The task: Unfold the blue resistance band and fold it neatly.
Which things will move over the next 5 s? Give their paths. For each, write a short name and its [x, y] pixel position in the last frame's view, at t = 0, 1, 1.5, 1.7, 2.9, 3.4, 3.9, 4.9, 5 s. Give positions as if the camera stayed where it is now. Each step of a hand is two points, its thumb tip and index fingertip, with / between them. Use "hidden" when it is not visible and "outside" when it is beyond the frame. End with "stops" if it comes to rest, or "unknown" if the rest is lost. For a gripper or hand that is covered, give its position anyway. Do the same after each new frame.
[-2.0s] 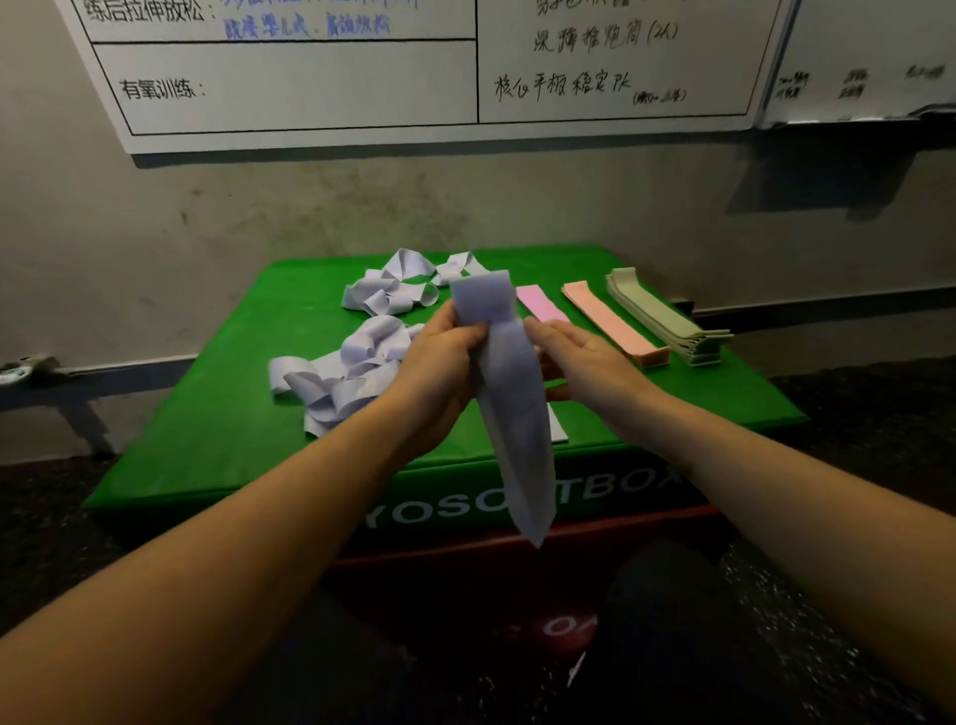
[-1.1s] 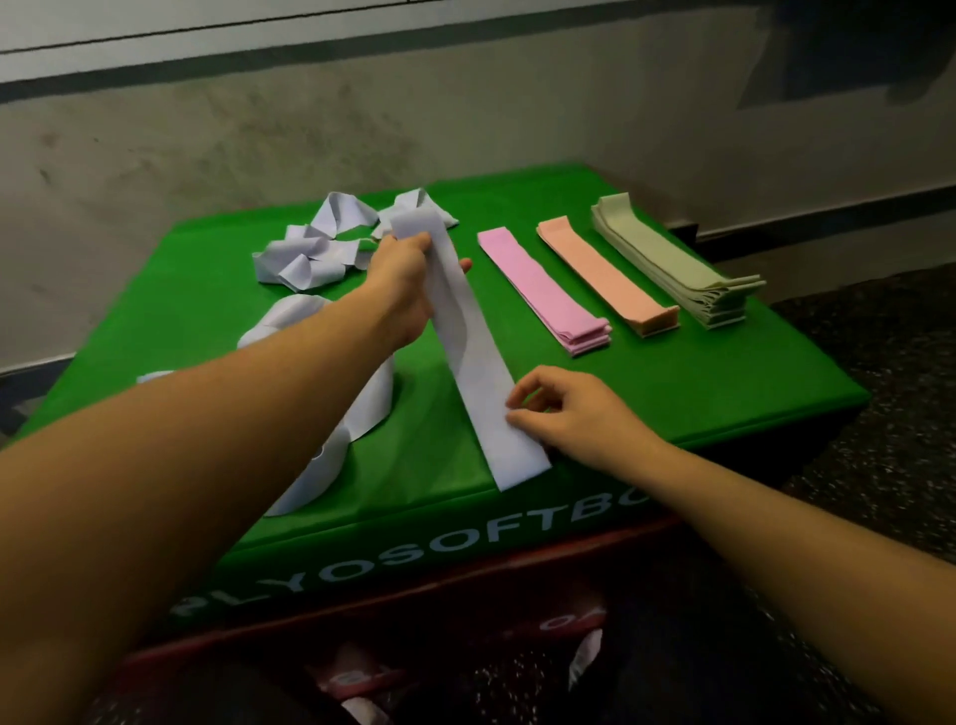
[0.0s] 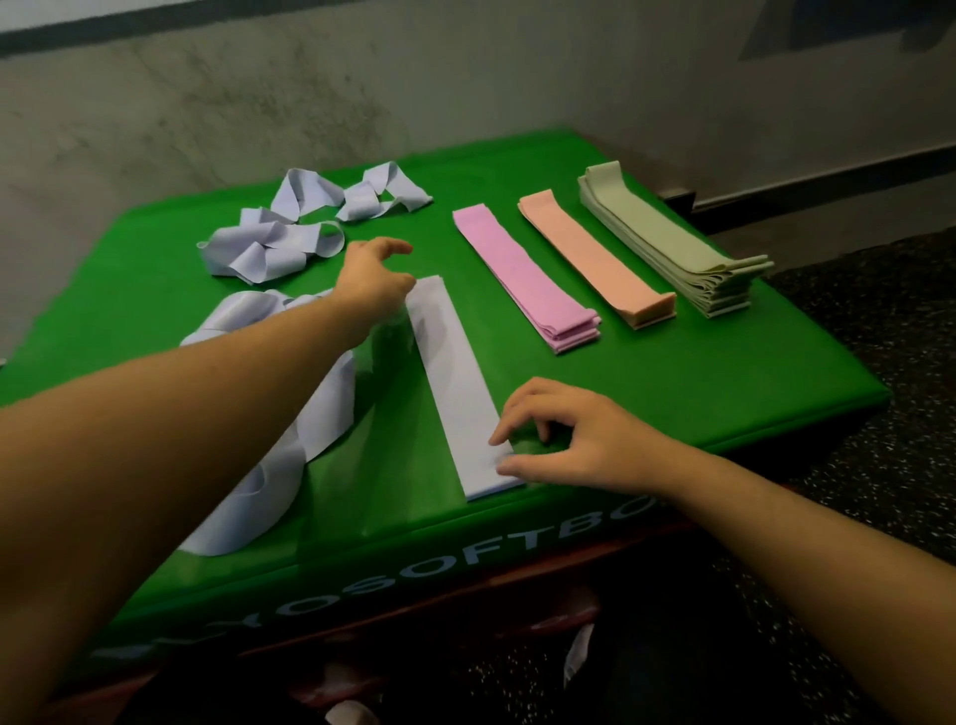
blue resistance band: hidden [318, 312] [322, 309] [326, 308] [377, 303] [375, 367] [333, 475] outside outside
left hand: [406, 281]/[408, 248] [318, 367]/[310, 336] [314, 360]/[281, 296] [311, 359]/[268, 288] [313, 389]/[334, 345] [282, 357]/[322, 369] [193, 511]/[162, 516] outside/[89, 724] outside
right hand: [496, 462]/[493, 441] [336, 301]/[336, 296] [345, 299]/[344, 296] [336, 293]/[339, 284] [342, 184]/[342, 214] [311, 194]/[327, 256] [350, 313]/[350, 411] outside/[130, 655] outside/[166, 672]

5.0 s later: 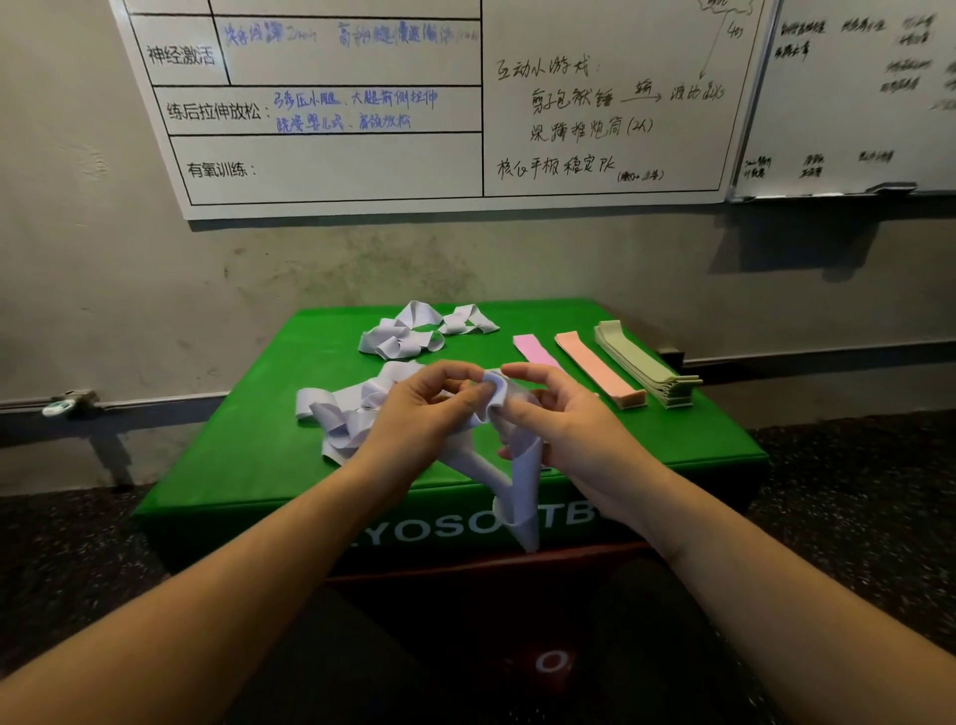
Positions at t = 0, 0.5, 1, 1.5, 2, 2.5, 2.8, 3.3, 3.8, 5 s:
blue resistance band: [505, 451] [525, 461] [500, 471] [514, 470] [510, 476] [473, 476] [484, 494] [493, 510] [493, 496] [476, 495]
left hand: [490, 389]/[491, 386] [512, 413]/[493, 406] [474, 408]/[487, 417] [500, 437]/[531, 425] [514, 448]/[529, 469] [452, 423]/[475, 416] [449, 436]/[467, 433] [447, 437]/[468, 436] [448, 441]/[460, 435] [423, 436]/[436, 433]
right hand: [496, 405]/[493, 380] [523, 392]/[526, 406] [530, 416]/[516, 399] [520, 414]/[516, 402] [507, 409]/[516, 404] [516, 529]/[518, 526] [556, 520]/[545, 523] [544, 497]/[546, 507] [563, 511]/[531, 498] [528, 508]/[528, 506]

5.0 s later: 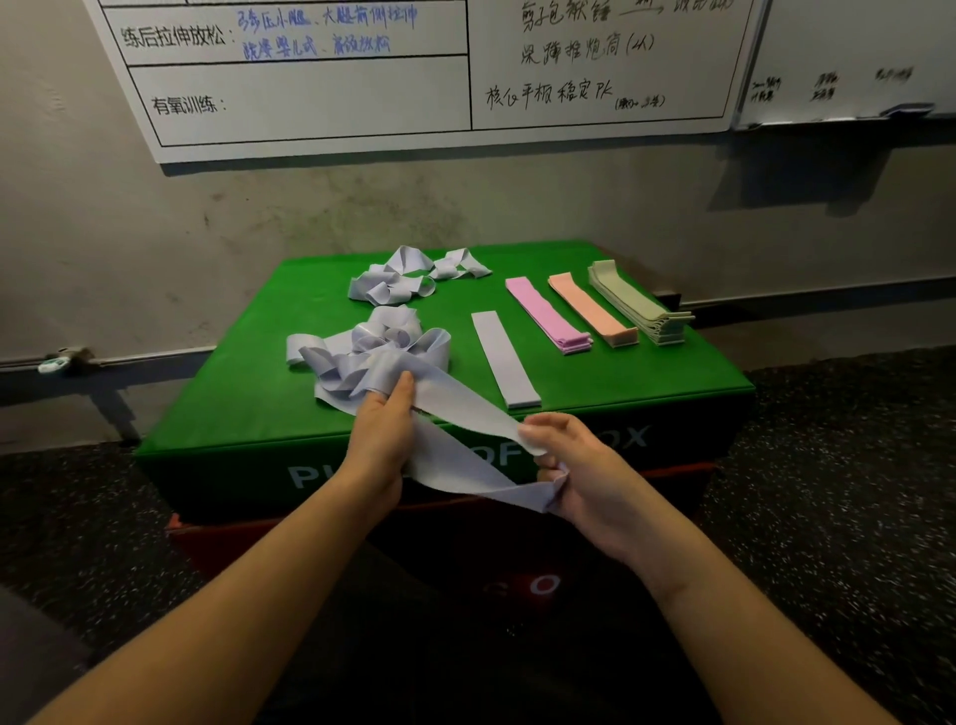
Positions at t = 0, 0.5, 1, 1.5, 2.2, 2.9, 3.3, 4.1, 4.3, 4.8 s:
blue resistance band: [463, 426] [462, 414] [457, 389] [463, 348] [495, 370] [494, 384] [499, 389] [525, 399] stops
left hand: [410, 372]/[423, 369] [399, 367]/[417, 365] [403, 347]/[409, 335] [431, 319]/[422, 302] [482, 311]/[484, 302] [477, 320]/[479, 309] [483, 317]/[489, 307] [409, 311]/[417, 309] [411, 302]/[419, 295] [439, 292]/[441, 280]
right hand: [513, 435]/[514, 434] [536, 429]/[524, 411] [528, 414]/[526, 420] [528, 388]/[527, 384] [519, 395]/[515, 381] [512, 405]/[508, 398] [518, 406]/[518, 395] [485, 319]/[481, 322] [469, 302]/[466, 301] [470, 281]/[471, 265]

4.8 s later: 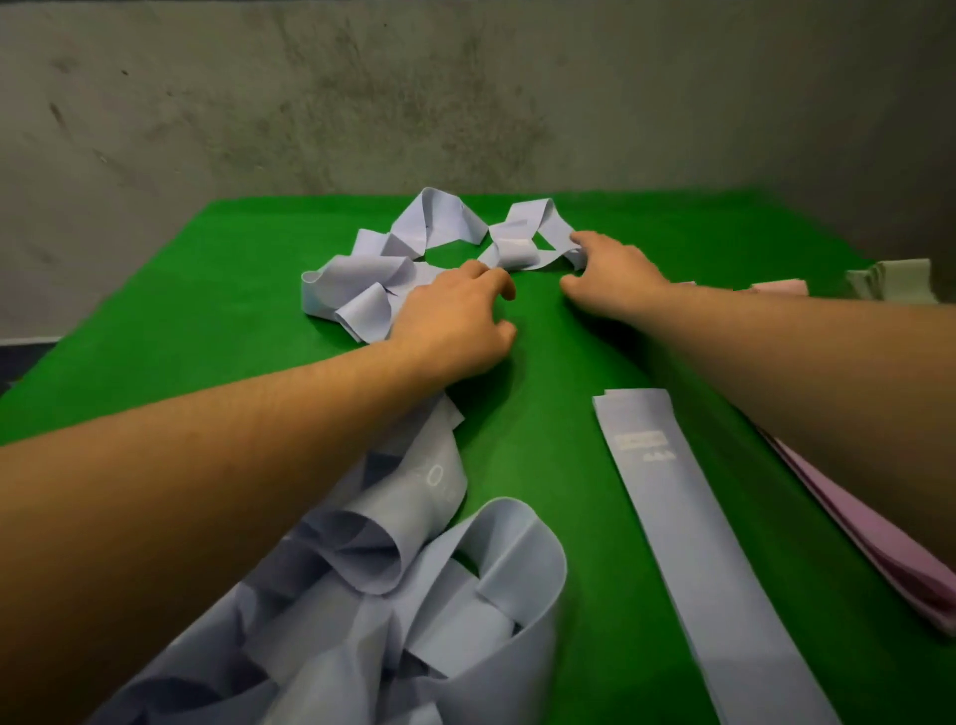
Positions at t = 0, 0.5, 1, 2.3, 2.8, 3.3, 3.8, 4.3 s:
blue resistance band: [530, 236] [531, 263] [637, 269] hidden hidden hidden hidden outside
left hand: [508, 315]/[514, 281] [506, 322]/[500, 256] [640, 307]/[669, 295] unknown
right hand: [570, 279]/[572, 240] [551, 293]/[546, 297] [721, 201]/[713, 126] unknown

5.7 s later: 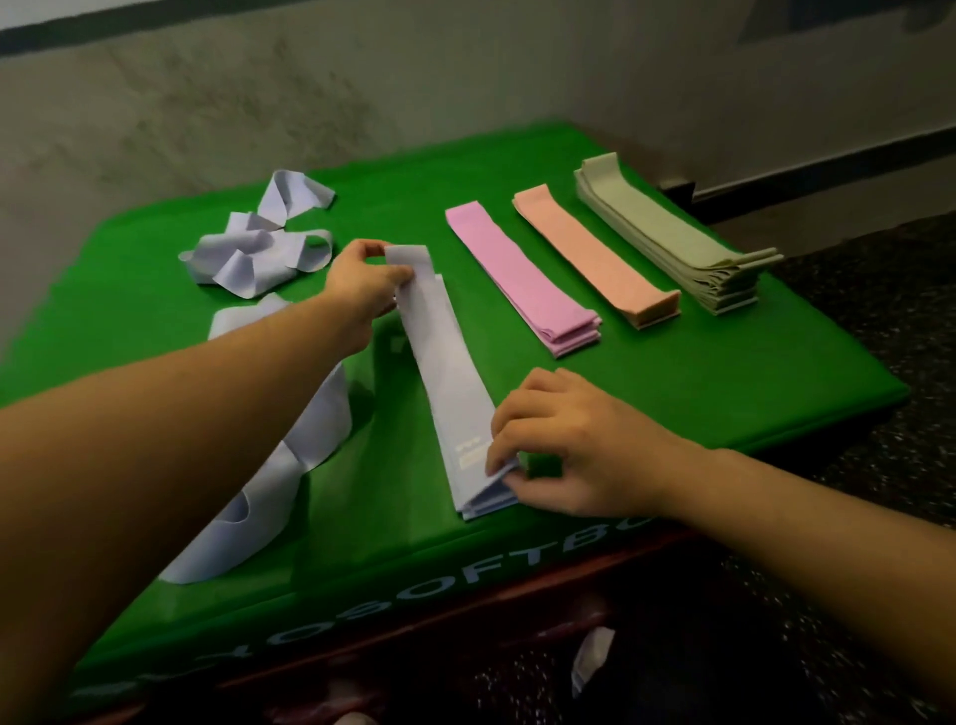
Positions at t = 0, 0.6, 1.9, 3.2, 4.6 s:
blue resistance band: [450, 381] [476, 397] stops
blue resistance band: hidden hidden [266, 262] [271, 277] [209, 513]
left hand: [410, 275]/[395, 256] [399, 259]/[389, 240] [262, 286]/[243, 239] [185, 253]/[205, 238] [53, 285]/[148, 235]
right hand: [502, 473]/[493, 467] [488, 430]/[485, 419] [299, 268]/[291, 266] [288, 247]/[249, 201] [201, 510]/[254, 307]

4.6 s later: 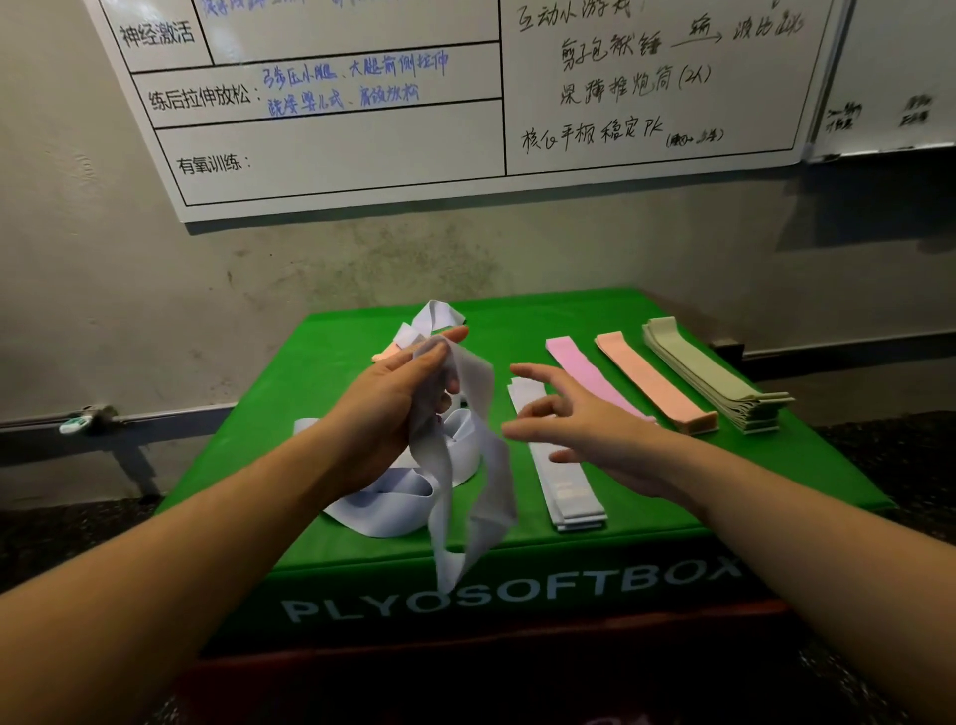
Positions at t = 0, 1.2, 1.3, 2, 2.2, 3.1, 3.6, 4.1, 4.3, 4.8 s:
blue resistance band: [466, 456] [544, 466] [534, 484] [510, 452] [516, 449] [537, 377] [554, 437] [556, 453] stops
left hand: [447, 348]/[473, 335] [478, 422]/[486, 417] [484, 404]/[486, 400] [504, 368]/[501, 352] [515, 364]/[529, 355] [499, 305]/[514, 298] [530, 376]/[524, 368] [528, 378]/[525, 360] [500, 364]/[501, 358] [385, 374]/[389, 370]
right hand: [494, 435]/[500, 369] [556, 420]/[541, 403] [540, 438]/[524, 426] [518, 345]/[514, 343] [528, 330]/[518, 338] [562, 449]/[566, 419] [569, 487]/[566, 483] [578, 456]/[578, 458] [561, 428]/[561, 432] [469, 379]/[464, 378]

